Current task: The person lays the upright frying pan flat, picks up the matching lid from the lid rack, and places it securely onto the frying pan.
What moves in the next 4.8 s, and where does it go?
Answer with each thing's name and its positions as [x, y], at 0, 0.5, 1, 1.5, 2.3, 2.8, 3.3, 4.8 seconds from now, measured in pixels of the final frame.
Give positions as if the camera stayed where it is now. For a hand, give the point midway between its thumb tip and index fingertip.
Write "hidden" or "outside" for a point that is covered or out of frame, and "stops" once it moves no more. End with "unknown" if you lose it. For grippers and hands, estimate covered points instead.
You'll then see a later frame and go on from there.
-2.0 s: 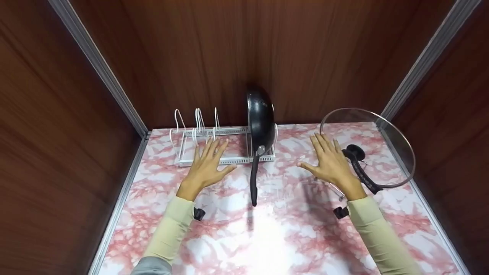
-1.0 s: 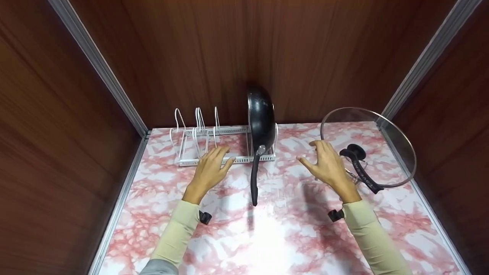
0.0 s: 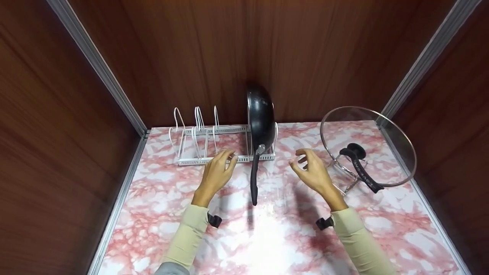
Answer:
left hand: [241, 151] [241, 153] [245, 153] [250, 155] [255, 156] [260, 158] [262, 157] [266, 159]
right hand: [297, 155] [287, 160] [279, 165] [272, 169] [262, 177] [258, 179] [254, 180] [250, 182]

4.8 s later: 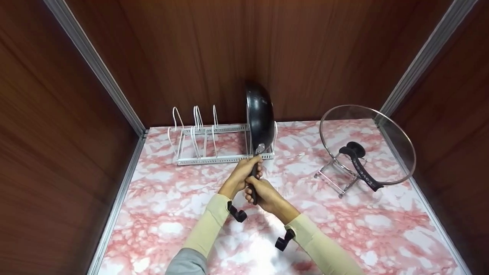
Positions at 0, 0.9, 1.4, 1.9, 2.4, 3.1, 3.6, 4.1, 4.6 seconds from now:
black frying pan: [260, 118] [260, 118] [260, 117] [260, 117] [260, 116] [259, 114] [259, 113] [260, 108] [261, 103]

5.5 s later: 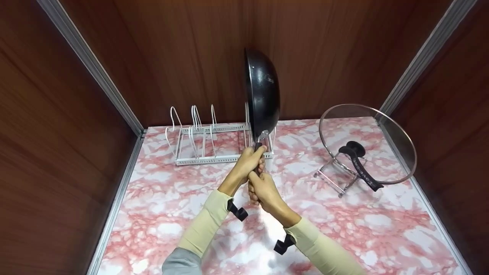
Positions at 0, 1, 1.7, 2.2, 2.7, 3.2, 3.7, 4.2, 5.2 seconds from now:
black frying pan: [263, 96] [267, 92] [271, 89] [269, 90] [266, 91] [262, 90] [258, 94] [258, 97] [265, 96]
left hand: [268, 150] [273, 149] [277, 150] [276, 151] stops
right hand: [255, 178] [259, 180] [261, 182] [261, 183] [261, 182] [261, 182] [262, 184] [258, 185] [259, 190]

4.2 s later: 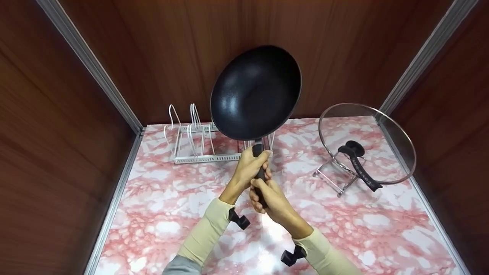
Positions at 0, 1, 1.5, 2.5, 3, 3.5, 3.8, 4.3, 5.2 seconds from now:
black frying pan: [257, 95] [264, 95] [263, 94] [262, 99] [263, 100] [259, 101] [259, 103] [260, 105] [260, 110]
left hand: [272, 153] [275, 154] [275, 154] [273, 153] [269, 154] [264, 154] [262, 155] [261, 158] [256, 165]
right hand: [256, 184] [257, 189] [256, 189] [250, 192] [257, 185] [284, 161] [298, 145] [311, 125] [319, 107]

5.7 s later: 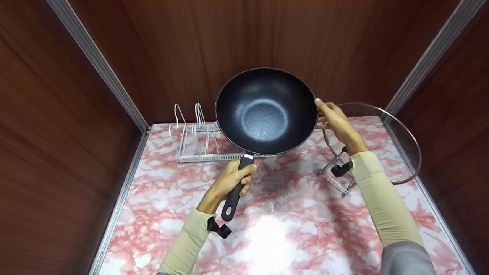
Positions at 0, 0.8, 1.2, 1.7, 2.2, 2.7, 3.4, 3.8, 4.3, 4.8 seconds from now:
black frying pan: [266, 114] [271, 121] [273, 123] [276, 126] [280, 128] stops
left hand: [258, 167] [254, 173] [253, 175] [254, 177] [254, 177] [252, 177] [246, 175] [243, 173] [237, 171] [233, 169]
right hand: [320, 101] [316, 104] [315, 109] [319, 113] [323, 117] [324, 121] [327, 123] [328, 124] [328, 127] [328, 128]

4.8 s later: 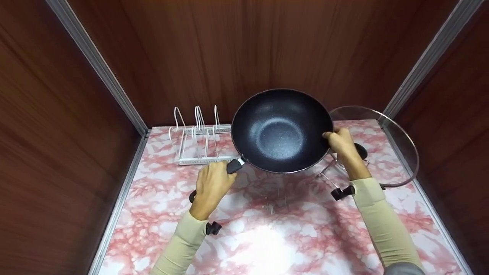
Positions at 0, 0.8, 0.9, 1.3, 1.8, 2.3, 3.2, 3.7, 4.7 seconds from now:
black frying pan: [282, 133] [281, 138] [281, 138] [281, 142] [285, 149] [286, 153] [281, 160] [281, 164] [282, 173]
left hand: [233, 172] [227, 174] [226, 173] [225, 176] [224, 178] [220, 179] [214, 178] [214, 179] [215, 182]
right hand: [327, 131] [328, 130] [325, 132] [326, 129] [328, 128] [329, 130] [327, 143] [327, 150] [328, 164]

